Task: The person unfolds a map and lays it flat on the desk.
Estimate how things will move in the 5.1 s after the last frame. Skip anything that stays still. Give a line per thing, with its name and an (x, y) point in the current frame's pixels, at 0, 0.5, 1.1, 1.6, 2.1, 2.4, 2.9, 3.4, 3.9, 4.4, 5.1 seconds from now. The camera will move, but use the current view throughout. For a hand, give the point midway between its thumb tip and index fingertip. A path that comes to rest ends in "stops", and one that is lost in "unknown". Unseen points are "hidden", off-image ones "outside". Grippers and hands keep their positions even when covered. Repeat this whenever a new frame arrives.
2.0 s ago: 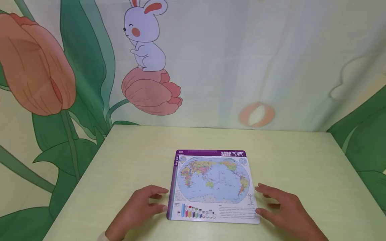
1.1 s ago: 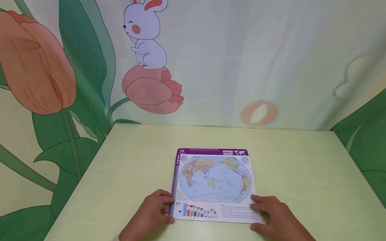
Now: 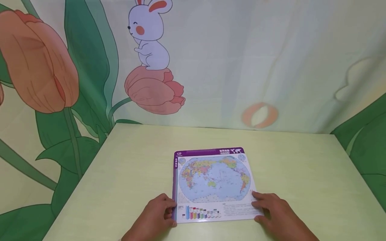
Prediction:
folding world map with purple border: (214, 184) (214, 182) (211, 182) (207, 180) (204, 180) stops
left hand: (179, 207) (183, 213) (189, 220) (195, 223) (200, 223) (198, 220) (180, 196) (166, 181) (166, 176) stops
right hand: (248, 205) (249, 194) (249, 185) (246, 175) (243, 169) (242, 171) (226, 187) (210, 207) (201, 217) (198, 220) (201, 220)

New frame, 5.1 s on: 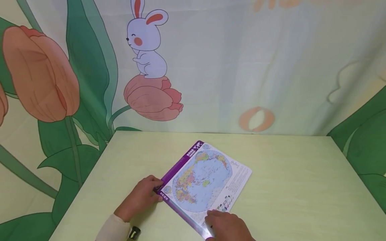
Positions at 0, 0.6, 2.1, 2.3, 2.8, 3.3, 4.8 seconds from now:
left hand: (166, 185) (170, 200) (176, 202) stops
right hand: (205, 224) (216, 215) (207, 205) (203, 205) (193, 206) (188, 206) (198, 213)

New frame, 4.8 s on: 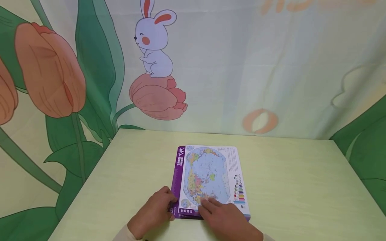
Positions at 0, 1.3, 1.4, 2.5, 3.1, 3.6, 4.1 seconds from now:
folding world map with purple border: (210, 181) (210, 180) (210, 180) (209, 179) (212, 181) (220, 182) (226, 181)
left hand: (178, 202) (178, 201) (178, 201) (169, 200) (162, 202) (153, 203) (138, 201)
right hand: (200, 212) (218, 202) (220, 200) (243, 187) (258, 188) (275, 194) (285, 220)

